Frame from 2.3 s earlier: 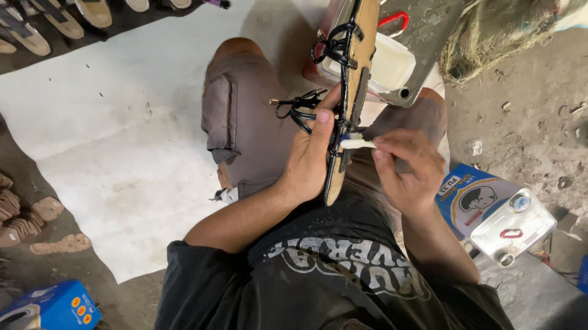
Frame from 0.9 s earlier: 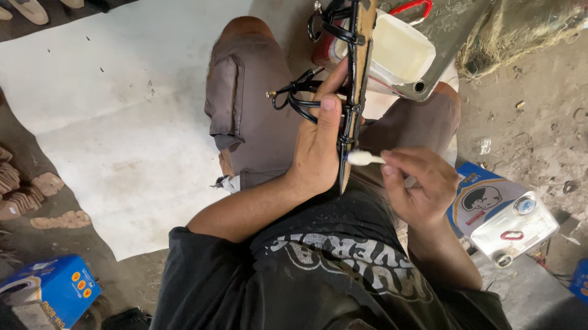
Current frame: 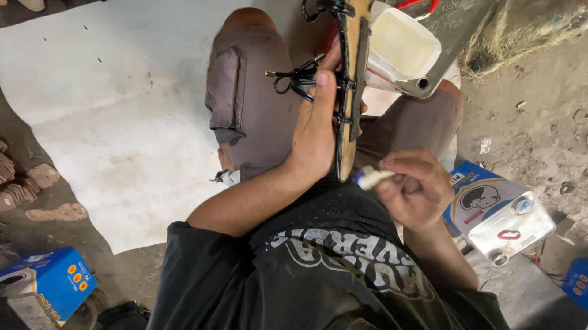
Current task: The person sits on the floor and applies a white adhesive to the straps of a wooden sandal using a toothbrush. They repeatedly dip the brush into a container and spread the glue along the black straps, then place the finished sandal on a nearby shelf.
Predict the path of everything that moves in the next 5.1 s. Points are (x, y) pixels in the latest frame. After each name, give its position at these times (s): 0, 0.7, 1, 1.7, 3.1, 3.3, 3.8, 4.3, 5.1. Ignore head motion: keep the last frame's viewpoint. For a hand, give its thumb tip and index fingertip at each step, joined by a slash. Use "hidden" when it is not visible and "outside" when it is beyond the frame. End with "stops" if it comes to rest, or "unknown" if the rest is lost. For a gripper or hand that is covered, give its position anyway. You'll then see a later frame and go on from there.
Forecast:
white and blue toothbrush: (384, 174) (478, 141) (430, 65) (402, 148) (425, 119) (431, 108) (429, 116) (423, 128) (407, 148)
tan sandal with black straps: (351, 73) (393, 77) (359, 78) (366, 82) (391, 113) (402, 119) (397, 136) (389, 144) (389, 135)
left hand: (321, 79)/(339, 46) (393, 116)/(397, 84) (364, 110)/(349, 73) (355, 121)/(354, 138) (378, 152)/(391, 96) (384, 154)/(406, 102) (387, 152)/(409, 84) (383, 136)/(404, 67) (383, 130)/(400, 65)
right hand: (367, 183)/(384, 165) (440, 122)/(457, 118) (436, 71)/(432, 62) (413, 158)/(411, 143) (432, 131)/(437, 120) (438, 124)/(444, 112) (434, 125)/(439, 114) (428, 132)/(435, 131) (417, 146)/(423, 143)

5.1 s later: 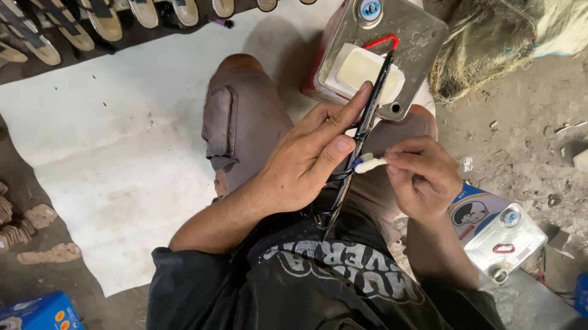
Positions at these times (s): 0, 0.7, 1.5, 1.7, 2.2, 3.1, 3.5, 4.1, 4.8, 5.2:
white and blue toothbrush: (382, 161) (402, 98) (379, 154) (379, 167) (379, 168) (401, 93) (409, 132) (375, 175) (383, 176) (379, 185)
tan sandal with black straps: (358, 147) (327, 145) (348, 149) (347, 146) (347, 144) (338, 145) (336, 147) (346, 130) stops
left hand: (352, 142)/(360, 91) (300, 113)/(324, 122) (337, 157)/(328, 94) (336, 148)/(320, 90) (339, 149)/(323, 89) (302, 118)/(324, 115) (317, 156)/(328, 110) (338, 173)/(333, 108) (342, 174)/(331, 108) (342, 168)/(330, 102)
right hand: (390, 159)/(394, 155) (408, 102)/(406, 95) (385, 161)/(384, 154) (385, 167)/(387, 161) (386, 170)/(387, 164) (406, 100)/(404, 92) (417, 138)/(413, 129) (381, 178)/(383, 169) (392, 175)/(395, 170) (387, 182)/(391, 177)

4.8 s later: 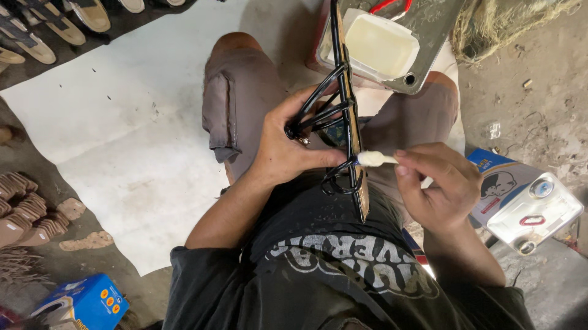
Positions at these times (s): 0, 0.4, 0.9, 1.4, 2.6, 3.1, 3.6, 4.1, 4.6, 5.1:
white and blue toothbrush: (390, 160) (387, 170) (481, 162) (399, 114) (518, 46) (473, 88) (487, 85) outside outside (400, 109)
tan sandal with black straps: (347, 110) (343, 109) (334, 104) (340, 118) outside outside outside hidden hidden hidden
tan sandal with black straps: hidden hidden hidden hidden hidden hidden hidden outside hidden (346, 35)
left hand: (344, 160)/(331, 85) (344, 154)/(328, 78) (328, 125)/(310, 99) (364, 138)/(351, 105) (296, 17)/outside unknown
right hand: (401, 159)/(405, 154) (395, 166)/(399, 161) (467, 171)/(441, 166) (431, 109)/(393, 86) (461, 66)/(478, 54) (444, 86)/(454, 86) (458, 80)/(468, 80) outside outside (393, 97)/(388, 90)

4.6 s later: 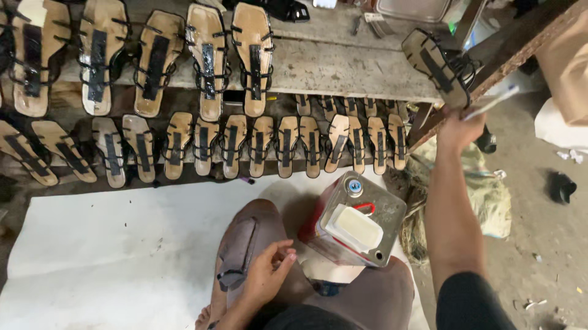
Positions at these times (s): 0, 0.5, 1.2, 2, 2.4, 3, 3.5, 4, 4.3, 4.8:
white and blue toothbrush: (492, 103) (368, 277) (379, 245) (369, 269) (363, 265) (365, 283) (364, 277) (364, 284) (366, 282) (366, 273)
tan sandal with black straps: (438, 69) (334, 221) (313, 255) (329, 241) (332, 238) (337, 241) (349, 257) (346, 259) (347, 265) (345, 272)
left hand: (293, 256)/(290, 241) (314, 204)/(319, 172) (308, 250)/(303, 223) (335, 282)/(322, 245) (338, 291)/(337, 269) (341, 292)/(337, 267) (348, 300)/(343, 259) (351, 299)/(340, 244) (349, 296)/(341, 241) (341, 269)/(344, 237)
right hand: (459, 108)/(465, 108) (363, 267)/(359, 262) (385, 253)/(387, 247) (375, 274)/(374, 265) (371, 271)/(372, 265) (371, 286)/(372, 279) (372, 284)/(372, 277) (373, 287)/(373, 280) (373, 283)/(374, 278) (373, 273)/(375, 268)

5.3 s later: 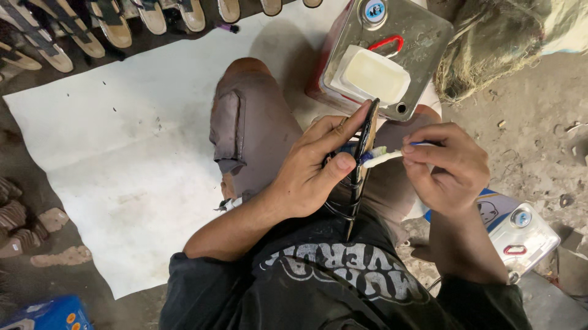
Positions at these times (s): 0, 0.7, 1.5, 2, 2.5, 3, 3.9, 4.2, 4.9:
white and blue toothbrush: (397, 154) (396, 157) (409, 84) (420, 96) (415, 89) (399, 114) (391, 128) (392, 136) (395, 137)
tan sandal with black straps: (359, 169) (362, 171) (326, 149) (339, 151) (341, 142) (348, 142) (362, 160) (363, 156) (360, 151)
left hand: (352, 161)/(360, 109) (352, 154)/(363, 107) (286, 89)/(341, 113) (319, 104)/(345, 124) (328, 98)/(348, 113) (332, 96)/(343, 71) (351, 143)/(350, 97) (352, 138)/(353, 93) (349, 126)/(346, 83)
right hand: (406, 152)/(410, 148) (414, 150)/(414, 147) (413, 100)/(411, 90) (421, 96)/(418, 87) (422, 95)/(422, 82) (406, 123)/(404, 109) (399, 130)/(403, 124) (403, 137)/(407, 132) (404, 136)/(407, 132)

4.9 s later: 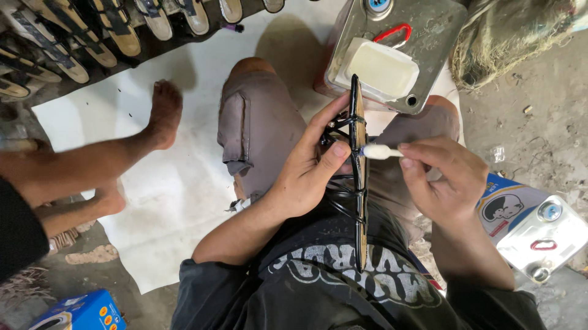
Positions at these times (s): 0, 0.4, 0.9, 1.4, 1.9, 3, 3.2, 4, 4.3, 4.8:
white and blue toothbrush: (395, 153) (394, 156) (388, 125) (399, 187) (392, 167) (397, 137) (403, 124) (379, 158) (386, 147) (381, 168)
tan sandal with black straps: (357, 171) (360, 172) (348, 182) (327, 113) (334, 86) (365, 124) (368, 131) (350, 111) (350, 112) (345, 106)
left hand: (345, 147)/(342, 99) (348, 150)/(349, 100) (315, 139)/(328, 101) (278, 96)/(281, 48) (299, 122)/(349, 96) (341, 142)/(362, 118) (347, 148)/(369, 119) (332, 133)/(349, 99) (333, 138)/(347, 101) (327, 142)/(339, 102)
right hand: (405, 152)/(408, 148) (407, 152)/(410, 147) (394, 133)/(396, 128) (374, 195)/(367, 167) (361, 174)/(360, 152) (410, 138)/(412, 131) (413, 127)/(415, 122) (388, 155)/(392, 153) (398, 149)/(399, 146) (388, 164)/(391, 161)

